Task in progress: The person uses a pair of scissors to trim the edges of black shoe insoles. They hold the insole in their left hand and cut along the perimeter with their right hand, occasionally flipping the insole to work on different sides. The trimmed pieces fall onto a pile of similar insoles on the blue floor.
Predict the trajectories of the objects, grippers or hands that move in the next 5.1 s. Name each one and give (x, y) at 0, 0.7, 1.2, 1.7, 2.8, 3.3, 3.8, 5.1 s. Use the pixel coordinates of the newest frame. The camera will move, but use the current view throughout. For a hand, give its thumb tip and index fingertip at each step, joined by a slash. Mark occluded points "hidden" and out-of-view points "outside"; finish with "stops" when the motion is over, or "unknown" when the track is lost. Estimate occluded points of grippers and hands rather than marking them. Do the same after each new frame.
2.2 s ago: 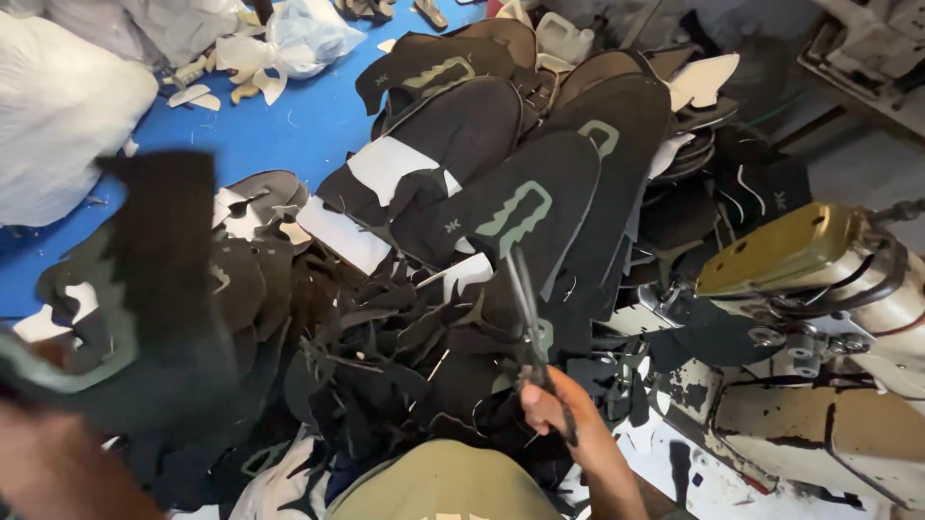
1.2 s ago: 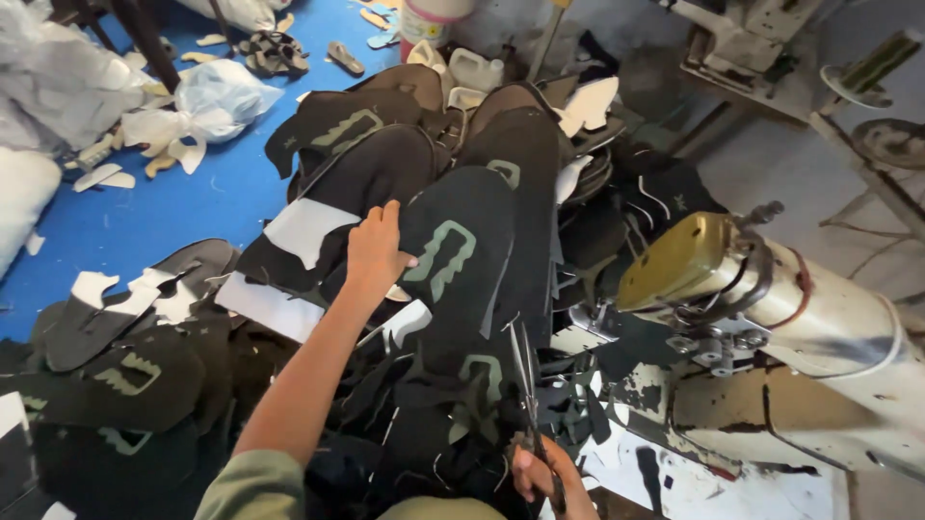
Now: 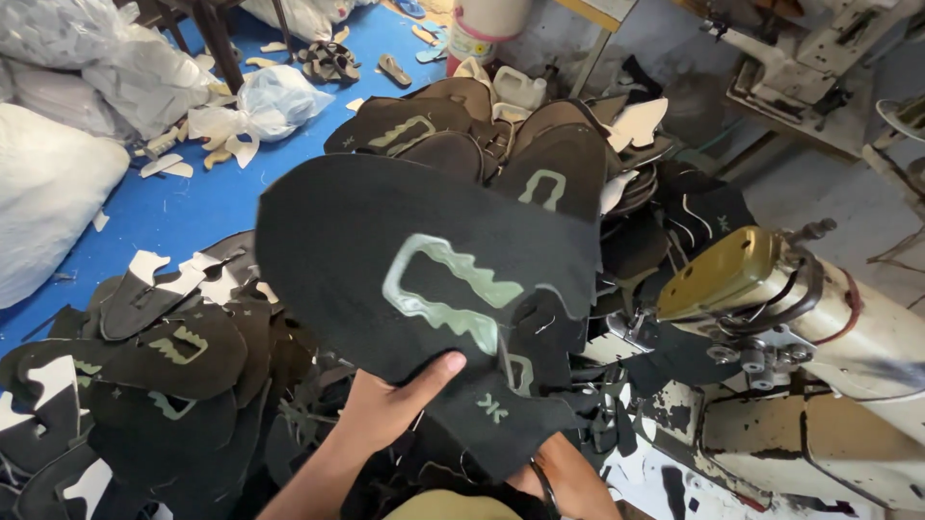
metal scissors: (517, 397) (520, 391) hidden hidden (510, 425) (518, 429) (520, 433) (509, 442)
black shoe piece with green trim: (434, 289) (442, 294) (442, 291) (456, 300) (473, 324) (496, 354) (493, 360) (484, 383)
left hand: (452, 359)/(450, 333) (457, 368)/(451, 330) (460, 364)/(458, 338) (453, 363)/(455, 339) (431, 341)/(432, 311) (461, 381)/(467, 349) (466, 392)/(475, 373) (462, 365)/(460, 334)

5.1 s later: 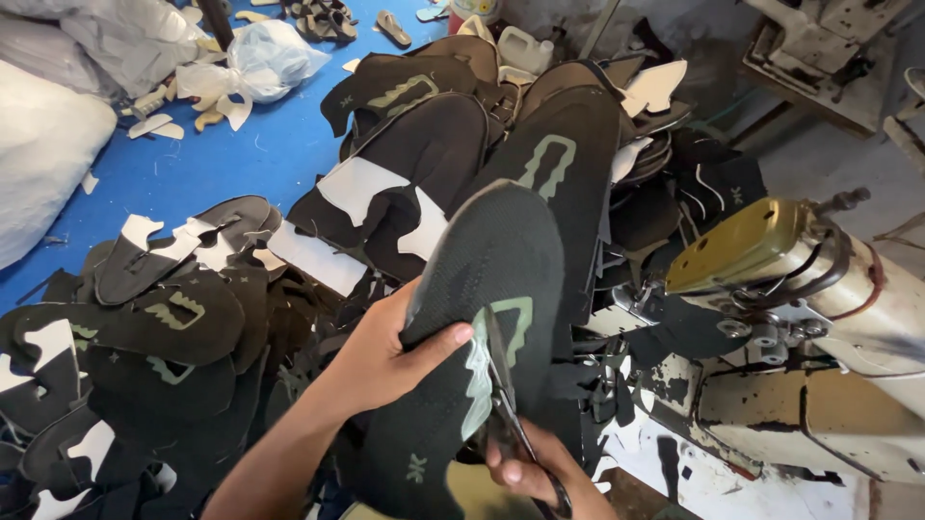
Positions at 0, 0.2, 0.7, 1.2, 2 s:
metal scissors: (509, 410) (506, 397) (511, 392) (526, 353) (532, 376)
black shoe piece with green trim: (488, 350) (489, 347) (491, 343) (513, 321) (517, 342)
left hand: (464, 332)/(462, 301) (462, 334)/(464, 286) (465, 338)/(468, 285) (478, 335)/(472, 299) (491, 338)/(489, 290)
right hand: (507, 469)/(492, 457) (510, 455)/(487, 433) (499, 437)/(476, 399) (513, 432)/(476, 372) (520, 423)/(505, 357)

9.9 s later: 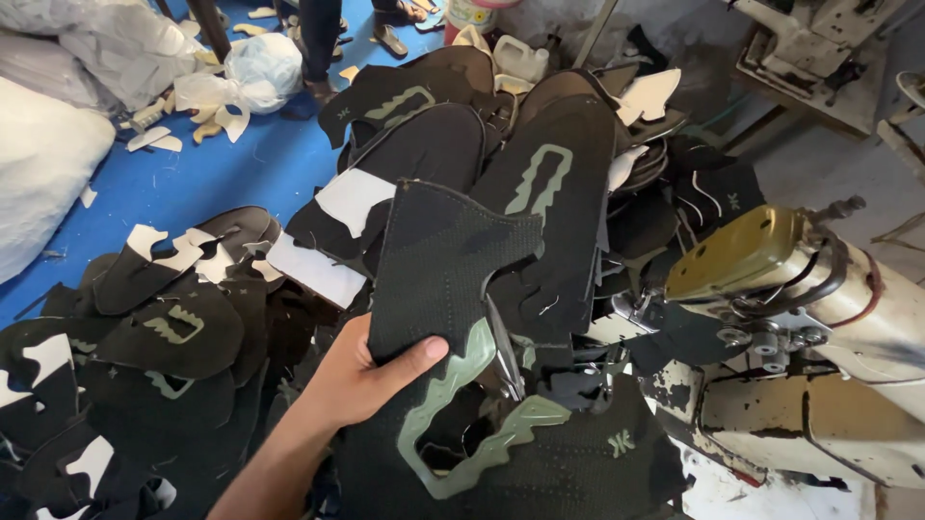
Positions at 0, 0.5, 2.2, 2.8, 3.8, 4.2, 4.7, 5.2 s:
metal scissors: hidden (497, 355) (601, 418) hidden hidden (525, 394) (504, 401) (506, 408)
black shoe piece with green trim: (470, 412) (475, 392) (192, 355) stops
black shoe piece with green trim: (543, 185) (543, 185) (496, 213) (434, 246) (462, 288) (478, 303) (482, 308) (491, 327)
left hand: (435, 349)/(433, 354) (441, 338)/(439, 337) (473, 249)/(462, 225) (437, 321)/(429, 282) (458, 353)/(459, 325) (460, 357)/(458, 326) (436, 331)/(433, 307) (451, 340)/(452, 317)

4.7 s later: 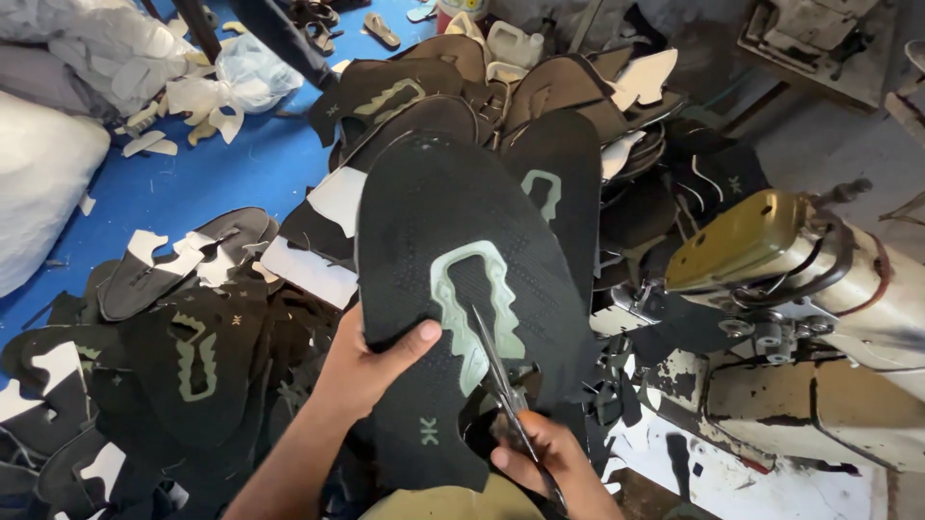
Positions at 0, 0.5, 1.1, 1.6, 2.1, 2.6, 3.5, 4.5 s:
metal scissors: (506, 397) (507, 404) (513, 412) (509, 410) (522, 403) (512, 405) (521, 402) (523, 372)
black shoe piece with green trim: (474, 306) (486, 325) (495, 343) (497, 352) (496, 341) (492, 348) (505, 360) (505, 345)
left hand: (430, 330)/(429, 305) (446, 338)/(447, 315) (458, 355)/(454, 309) (462, 368)/(448, 302) (470, 374)/(466, 340) (453, 348)/(455, 309) (474, 361)/(476, 310) (469, 344)/(462, 294)
right hand: (495, 450)/(502, 447) (500, 464)/(506, 462) (499, 467)/(508, 451) (509, 471)/(496, 441) (500, 456)/(481, 418) (501, 457)/(506, 461) (505, 451)/(489, 381) (524, 433)/(495, 367)

